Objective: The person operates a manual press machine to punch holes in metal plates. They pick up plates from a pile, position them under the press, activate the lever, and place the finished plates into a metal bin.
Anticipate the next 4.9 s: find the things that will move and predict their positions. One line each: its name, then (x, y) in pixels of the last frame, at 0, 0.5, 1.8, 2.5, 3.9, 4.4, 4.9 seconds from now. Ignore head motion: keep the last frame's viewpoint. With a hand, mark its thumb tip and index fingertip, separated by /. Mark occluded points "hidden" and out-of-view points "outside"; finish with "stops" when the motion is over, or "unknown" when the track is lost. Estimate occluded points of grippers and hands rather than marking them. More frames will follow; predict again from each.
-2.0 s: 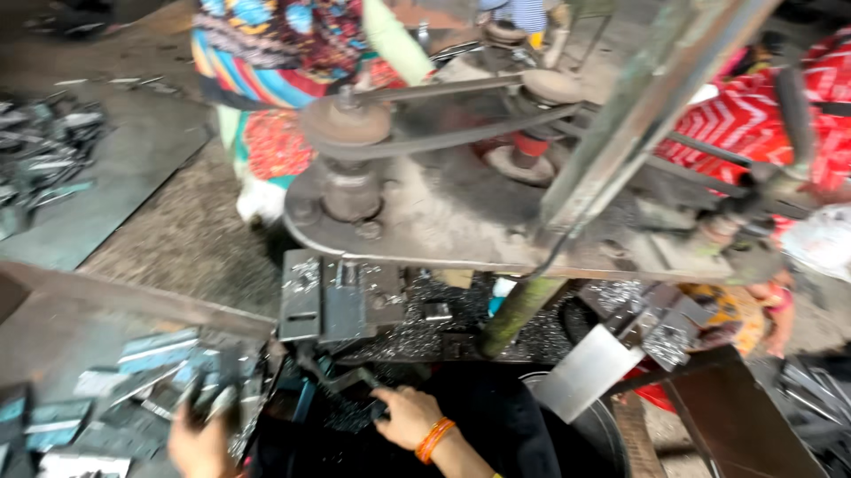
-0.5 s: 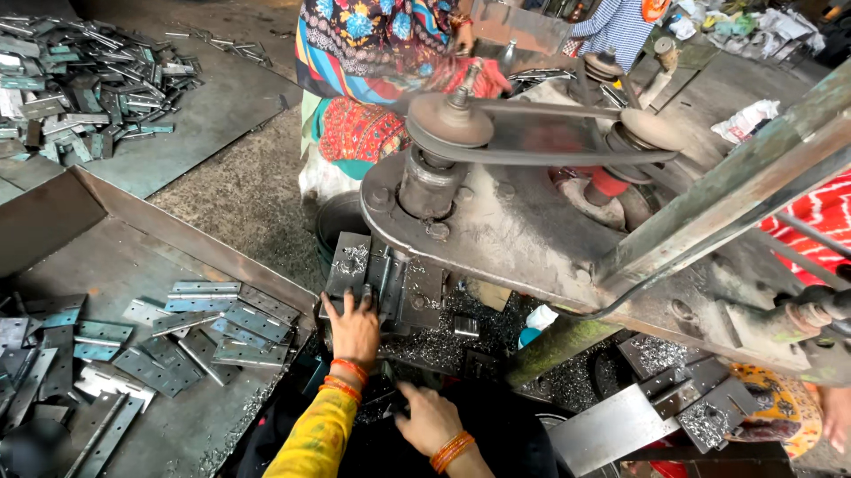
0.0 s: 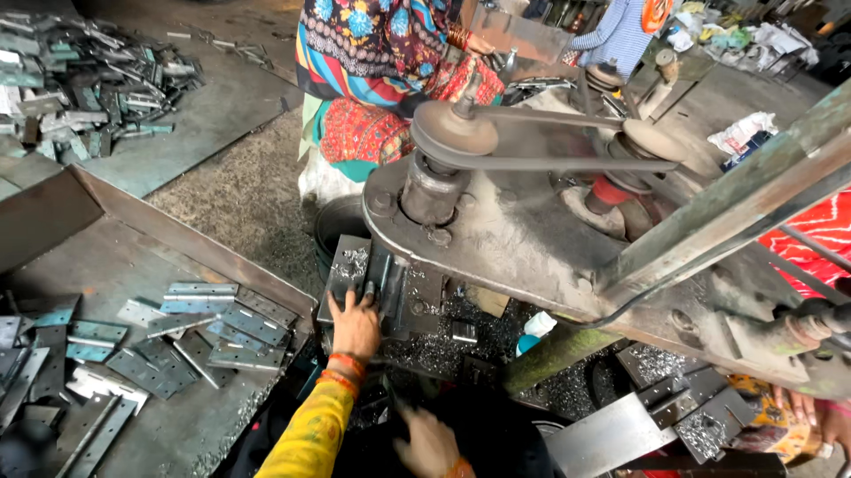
black-handled machine lever: (396, 405) (396, 428) (394, 436) (391, 407) hidden hidden (395, 423)
dark steel hinge: (383, 289) (383, 287) (381, 279) (383, 282) (413, 332) (378, 314) (380, 298)
left hand: (373, 318)/(371, 314) (375, 317)/(372, 311) (375, 299)/(369, 294) (368, 307)/(369, 291) (377, 328)/(378, 318) (372, 366)/(365, 335) (365, 343)/(364, 332)
right hand: (398, 443)/(400, 402) (395, 472)/(390, 430) (390, 474)/(386, 439) (391, 440)/(392, 404) (435, 344)/(442, 335) (386, 365)/(380, 328) (389, 465)/(398, 413)

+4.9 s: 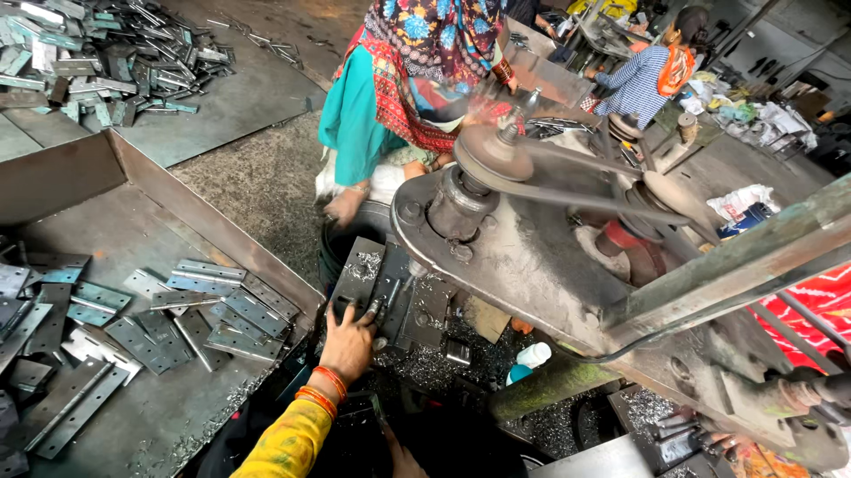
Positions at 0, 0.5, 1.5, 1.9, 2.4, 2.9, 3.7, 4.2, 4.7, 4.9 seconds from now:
black-handled machine lever: (383, 428) (385, 412) (385, 417) (381, 431) (384, 405) (390, 400) (384, 403) (382, 408) (383, 407) (383, 415)
dark steel hinge: (388, 300) (387, 284) (384, 276) (394, 265) (292, 309) (264, 331) hidden hidden hidden hidden
blue-tinted steel hinge: hidden hidden hidden hidden hidden hidden (213, 347) (385, 315) (391, 289) (392, 288)
left hand: (367, 342)/(366, 331) (370, 324)/(370, 313) (386, 312)/(381, 298) (388, 299)/(384, 293) (303, 322)/(297, 304) (252, 340)/(257, 328) (205, 368)/(199, 341) (379, 360)/(379, 318) (386, 343)/(385, 320) (392, 345)/(387, 321)
right hand: (372, 469)/(387, 418) (381, 449)/(389, 402) (380, 451)/(385, 409) (374, 460)/(379, 428) (384, 430)/(390, 402) (386, 424)/(391, 396) (378, 428)/(383, 401) (375, 430)/(381, 401) (377, 439)/(383, 403) (377, 452)/(383, 412)

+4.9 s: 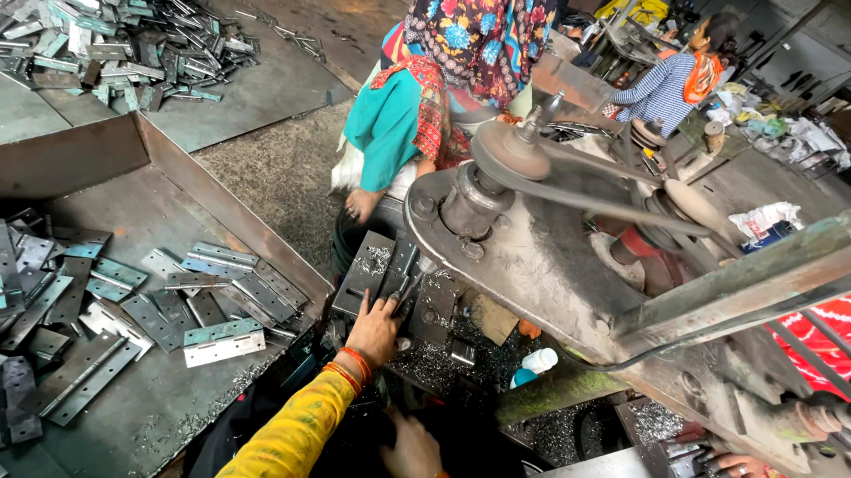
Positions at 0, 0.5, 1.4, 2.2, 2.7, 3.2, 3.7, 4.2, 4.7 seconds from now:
black-handled machine lever: (387, 412) (393, 397) (382, 432) (383, 420) (379, 431) (389, 400) (386, 411) hidden hidden
blue-tinted steel hinge: (403, 285) (401, 275) (401, 272) (403, 263) (405, 264) (403, 263) (383, 316) (405, 347) (394, 319)
left hand: (400, 342)/(396, 319) (385, 327)/(384, 316) (389, 307)/(386, 302) (394, 292)/(392, 283) (391, 300)/(388, 295) (390, 298)/(385, 296) (367, 360)/(369, 346) (380, 340)/(379, 326) (380, 343)/(369, 321)
right hand: (379, 448)/(387, 408) (387, 425)/(396, 394) (375, 462)/(379, 426) (373, 457)/(380, 423) (372, 460)/(373, 425) (383, 429)/(391, 397) (377, 432)/(386, 405) (427, 366)/(438, 346) (395, 365)/(397, 341)

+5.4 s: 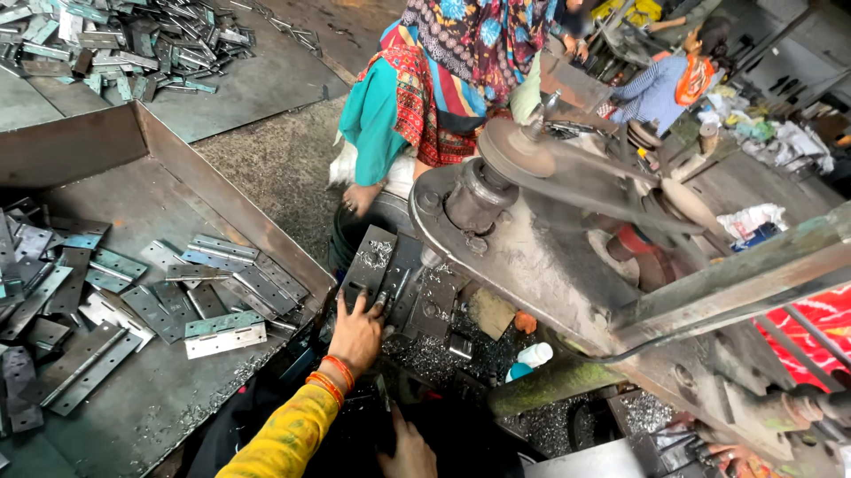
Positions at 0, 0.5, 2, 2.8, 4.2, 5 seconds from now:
blue-tinted steel hinge: (396, 292) (403, 279) (405, 272) (406, 267) (260, 325) (260, 325)
shiny teal and silver hinge: (225, 333) (225, 333) (225, 333) (225, 333) (229, 348) (390, 298)
left hand: (376, 332)/(376, 320) (388, 316)/(385, 307) (391, 307)/(392, 297) (393, 309)/(391, 301) (222, 361)/(212, 330) (380, 360)/(394, 324)
right hand: (382, 453)/(397, 399) (384, 447)/(398, 395) (387, 422)/(396, 389) (389, 429)/(396, 394) (391, 427)/(395, 396) (382, 437)/(390, 401)

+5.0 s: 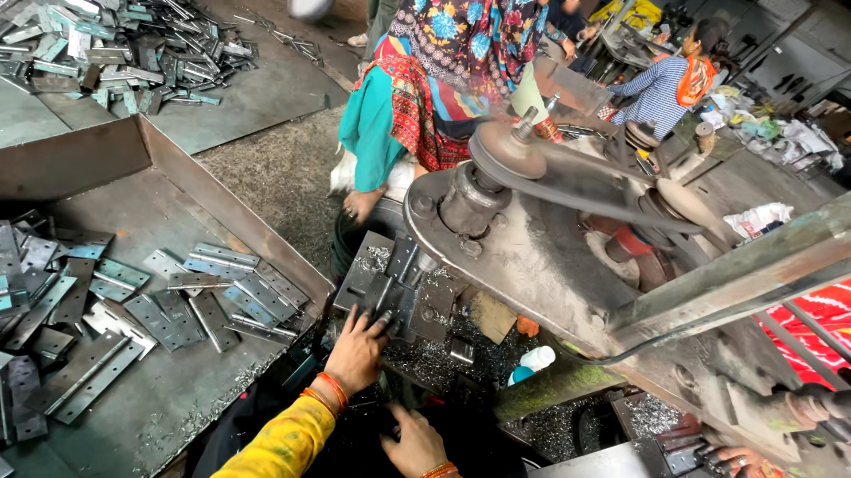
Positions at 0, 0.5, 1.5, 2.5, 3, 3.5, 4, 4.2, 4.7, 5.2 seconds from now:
black-handled machine lever: (390, 410) (390, 411) (380, 428) (394, 406) (392, 413) (386, 429) (389, 399) (390, 405) hidden hidden
shiny teal and silver hinge: (384, 300) (398, 280) (394, 278) (399, 274) (404, 272) (408, 259) (395, 287) (387, 319) (400, 354) (405, 320)
left hand: (379, 362)/(392, 327) (383, 340)/(400, 318) (378, 333)/(378, 319) (390, 307)/(388, 301) (398, 313)/(392, 304) (396, 292)/(395, 284) (385, 324)/(378, 317) (370, 361)/(367, 350) (369, 351)/(370, 332) (369, 304)/(362, 279)
right hand: (382, 439)/(390, 403) (384, 447)/(391, 405) (375, 462)/(382, 419) (389, 438)/(397, 401) (386, 440)/(393, 404) (374, 463)/(377, 427) (383, 426)/(390, 395) (383, 426)/(388, 399) (414, 389)/(427, 364) (426, 349)/(432, 340)

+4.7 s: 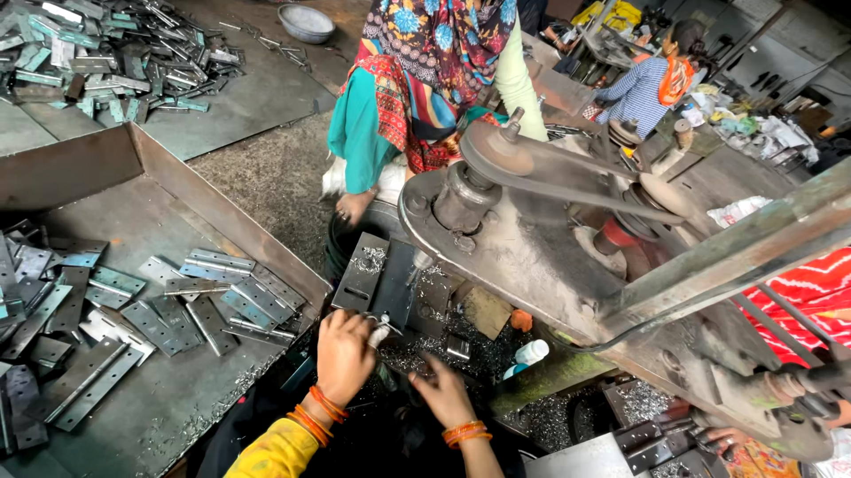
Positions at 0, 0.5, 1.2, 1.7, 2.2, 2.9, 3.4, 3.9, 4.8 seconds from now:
black-handled machine lever: hidden hidden (386, 412) (393, 397) (394, 399) (394, 394) (386, 415) (382, 429) (382, 399)
shiny teal and silver hinge: (399, 345) (403, 315) (390, 298) (392, 296) (393, 289) (395, 272) (394, 264) (403, 261) (241, 331)
left hand: (369, 344)/(368, 326) (367, 300)/(360, 275) (373, 335)/(370, 324) (376, 333)/(373, 318) (380, 325)/(375, 318) (384, 303)/(381, 298) (392, 307)/(385, 299) (396, 292)/(391, 288) (267, 334)/(220, 336)
right hand: (412, 382)/(424, 358) (423, 342)/(429, 334) (378, 451)/(397, 397) (387, 427)/(402, 383) (386, 425)/(401, 384) (389, 420)/(400, 381) (379, 445)/(393, 395) (377, 450)/(392, 409) (378, 416)/(389, 382)

